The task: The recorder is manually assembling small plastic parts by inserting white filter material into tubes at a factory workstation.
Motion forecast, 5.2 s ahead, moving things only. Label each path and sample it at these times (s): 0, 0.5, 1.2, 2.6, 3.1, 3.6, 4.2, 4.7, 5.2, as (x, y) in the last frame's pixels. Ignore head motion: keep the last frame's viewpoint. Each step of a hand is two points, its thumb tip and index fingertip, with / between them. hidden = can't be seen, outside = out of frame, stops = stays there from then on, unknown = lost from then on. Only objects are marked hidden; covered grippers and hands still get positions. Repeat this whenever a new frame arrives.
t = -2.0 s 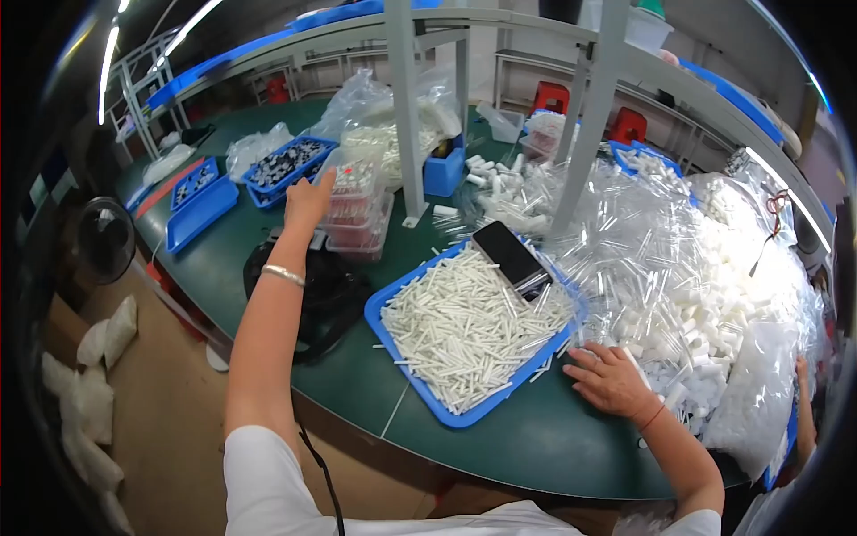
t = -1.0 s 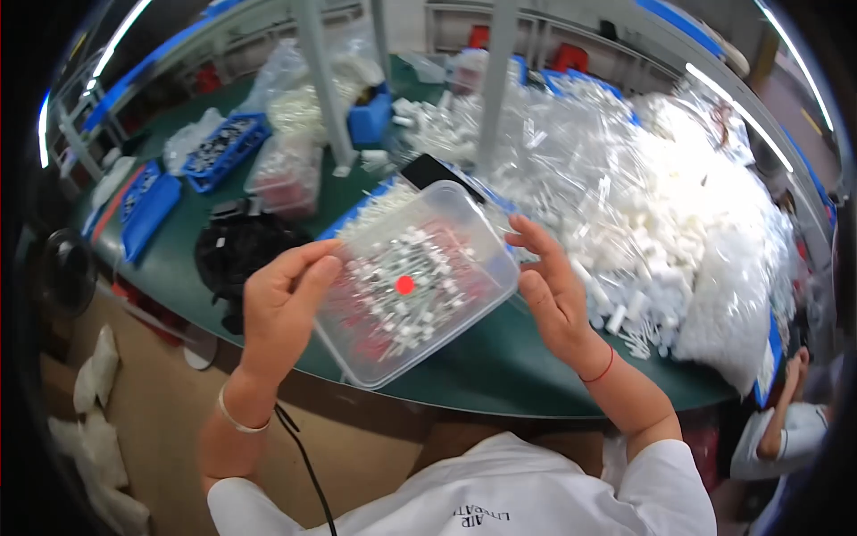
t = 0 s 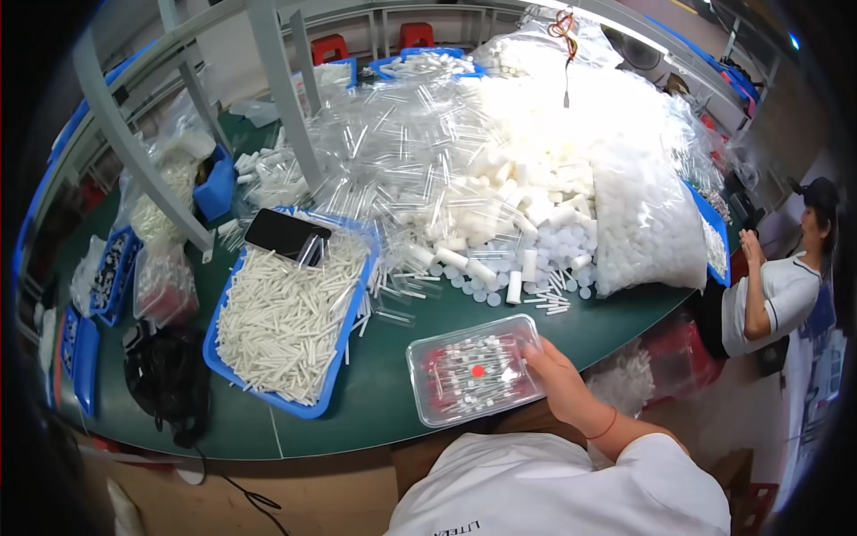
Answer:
clear plastic box: (477, 373) (470, 391) (489, 447) (467, 395) (473, 393) (489, 426) (508, 438) (475, 440) (478, 407)
clear lid with red dot: (477, 371) (470, 390) (489, 444) (467, 396) (474, 394) (488, 423) (512, 436) (477, 438) (481, 401)
bunch of red and white wires: (471, 374) (465, 393) (486, 452) (467, 395) (470, 392) (491, 428) (505, 446) (493, 430) (478, 412)
left hand: (158, 522)/(156, 512) (372, 378)/(390, 358) (421, 395)/(444, 400) (395, 356)/(433, 367) (403, 356)/(446, 366) (438, 373)/(459, 376) (454, 399)/(457, 394) (458, 396)/(461, 393) (427, 390)/(449, 381)
right hand: (528, 346)/(512, 334) (524, 359)/(505, 343) (409, 420)/(433, 409) (376, 171)/(361, 148) (374, 138)/(363, 118) (391, 413)/(411, 401) (406, 427)/(426, 416) (404, 410)/(436, 404) (464, 392)/(465, 374)

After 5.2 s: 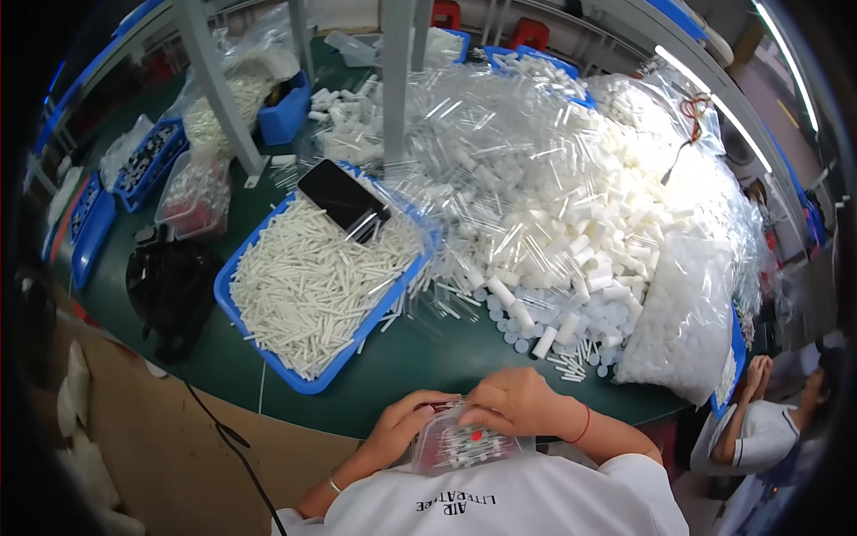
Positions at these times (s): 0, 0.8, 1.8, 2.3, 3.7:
clear plastic box: (469, 440) (474, 419) (443, 381) (452, 395) (473, 298)
clear lid with red dot: (474, 435) (501, 420) hidden hidden hidden
bunch of red and white wires: (467, 444) (457, 409) (434, 381) (441, 385) (467, 304)
left hand: (429, 404)/(452, 401) (405, 384)/(432, 379) (375, 360)/(403, 350) (392, 365)/(398, 341) (502, 410)/(519, 380)
right hand: (464, 424)/(471, 406) (500, 457)/(522, 438) (625, 155)/(613, 110) (498, 359)/(493, 367) (530, 307)/(529, 276)

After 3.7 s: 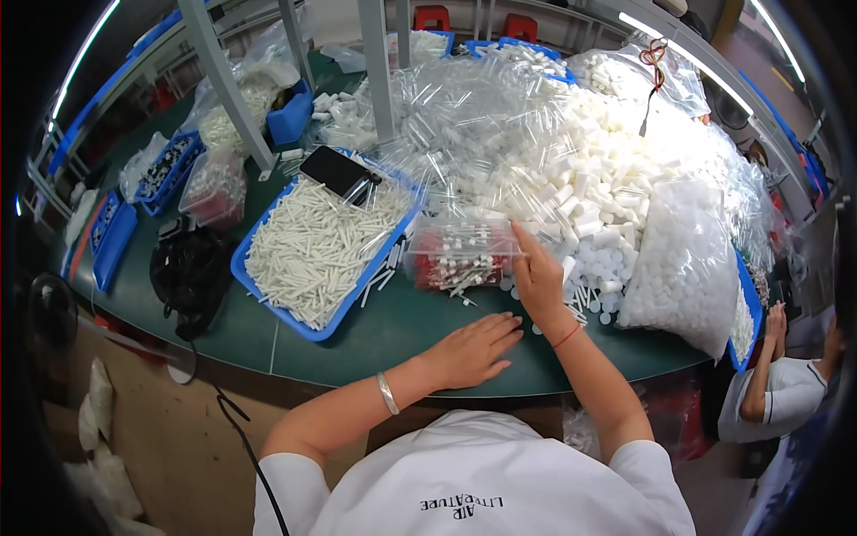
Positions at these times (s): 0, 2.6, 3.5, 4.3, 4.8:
bunch of red and white wires: (462, 264) (458, 286) (452, 271) stops
left hand: (505, 365)/(518, 332) (501, 357)/(522, 339) (439, 330)/(449, 286) (510, 327)/(520, 314) (561, 327)/(563, 323)
right hand: (518, 256)/(514, 226) (481, 32)/(476, 17) (459, 333)/(445, 302) (565, 278)/(570, 277) (599, 314)/(598, 305)

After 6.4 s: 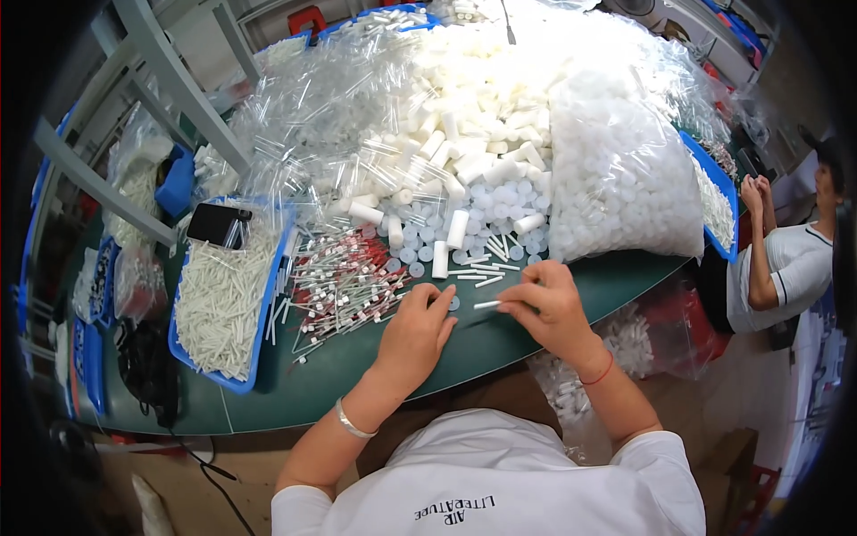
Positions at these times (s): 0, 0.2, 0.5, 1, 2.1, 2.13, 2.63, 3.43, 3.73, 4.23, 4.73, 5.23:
thin red wire with white tip: (503, 304) (510, 287) (488, 297) (487, 301) (474, 271) (496, 268) (508, 252) (482, 300) hidden hidden hidden hidden
thin white sleeve: (487, 306) (521, 279) (516, 290) (521, 298) (525, 264) (535, 258) (523, 246) (474, 303) hidden hidden hidden hidden
translucent round cap: (453, 303) (456, 304) (455, 303) (458, 307) (497, 272) (510, 265) (508, 259) hidden hidden hidden hidden hidden
white plastic tube: (458, 229) (458, 229) (458, 229) (458, 229) (458, 229) (458, 229) (459, 253) (462, 312) (465, 313) (511, 239) (488, 302) (492, 329)
left hand: (454, 319)/(453, 291) (455, 314)/(457, 291) (450, 307)/(457, 288) (451, 311)/(457, 292) (481, 280)/(471, 251) (481, 269)/(468, 239) (460, 259)/(460, 246) (461, 309)/(462, 296) (473, 305)/(456, 273) (465, 240)/(462, 209) (491, 308)/(479, 293) (488, 301)/(501, 315)
right hand: (503, 310)/(505, 296) (508, 294)/(508, 288) (500, 299)/(495, 289) (502, 305)/(500, 291) (506, 277)/(500, 274) (515, 266)/(510, 263) (508, 254)/(503, 245) (497, 304)/(487, 291) (483, 320)/(470, 292) (513, 258)/(513, 229) (510, 311)/(490, 287) (498, 336)/(487, 306)

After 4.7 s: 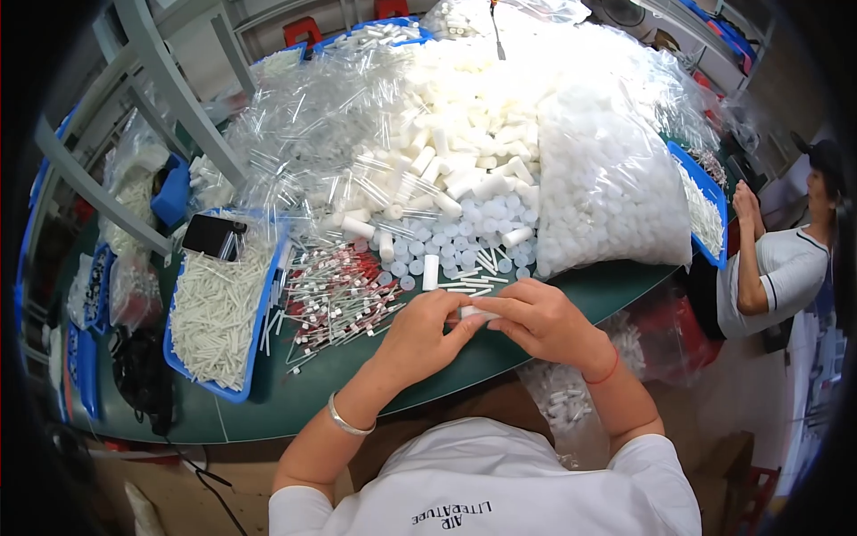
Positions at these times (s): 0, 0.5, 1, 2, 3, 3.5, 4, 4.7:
white plastic tube: (478, 314) (483, 339) (487, 347) (533, 412) hidden hidden hidden hidden
translucent end cap: hidden (489, 333) (489, 345) (533, 395) hidden hidden hidden hidden
thin red wire with white tip: hidden hidden hidden hidden (391, 334) (510, 300) (508, 301) (501, 309)
left hand: (481, 320)/(469, 305) (478, 313)/(491, 326) (473, 331)/(482, 364) (529, 373)/(545, 409) (380, 328)/(378, 318) (482, 304)/(481, 294) (484, 305)/(488, 290) (484, 311)/(484, 304)
right hand: (499, 322)/(480, 299) (488, 347)/(477, 317) (483, 348)/(452, 328) (525, 429)/(541, 381) (412, 337)/(414, 332) (520, 312)/(518, 305) (523, 310)/(523, 304) (518, 317)/(518, 310)

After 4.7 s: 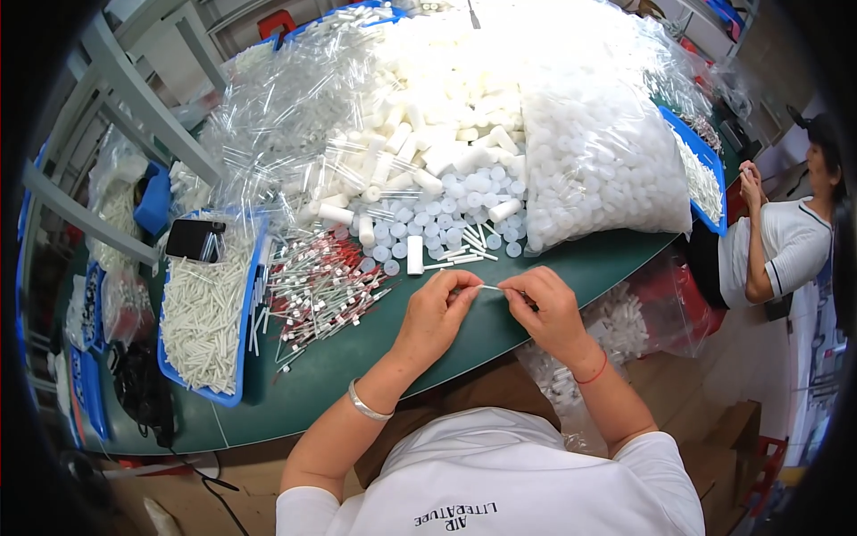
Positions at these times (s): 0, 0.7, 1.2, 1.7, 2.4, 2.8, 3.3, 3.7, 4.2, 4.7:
white plastic tube: (415, 255) (415, 255) (415, 255) (415, 255) (415, 255) (415, 255) (432, 253) (452, 283) (449, 297) (440, 313)
thin red wire with white tip: (491, 288) (497, 290) (501, 257) (487, 269) (482, 286) (465, 279) (496, 257) (475, 262) (468, 279) (468, 303)
thin white sleeve: (477, 287) (491, 291) (538, 251) (521, 274) (508, 283) (520, 269) (515, 245) (478, 260) (473, 277) (458, 307)
translucent round cap: hidden hidden (466, 252) (462, 265) (472, 287) (488, 274) (494, 263) hidden hidden hidden
left hand: (474, 292)/(473, 284) (483, 287)/(483, 273) (466, 256)/(467, 240) (456, 273)/(459, 252) (468, 290)/(470, 279) (481, 287)/(467, 264) (435, 258)/(429, 241) (446, 279)/(453, 268) (449, 290)/(459, 273) (444, 311)/(431, 281)
right hand: (510, 295)/(509, 288) (505, 296)/(495, 277) (513, 262)/(510, 250) (498, 280)/(497, 264) (489, 289)/(487, 283) (499, 276)/(496, 271) (501, 254)/(493, 248) (474, 274)/(469, 260) (477, 283)/(473, 274) (481, 313)/(456, 277)

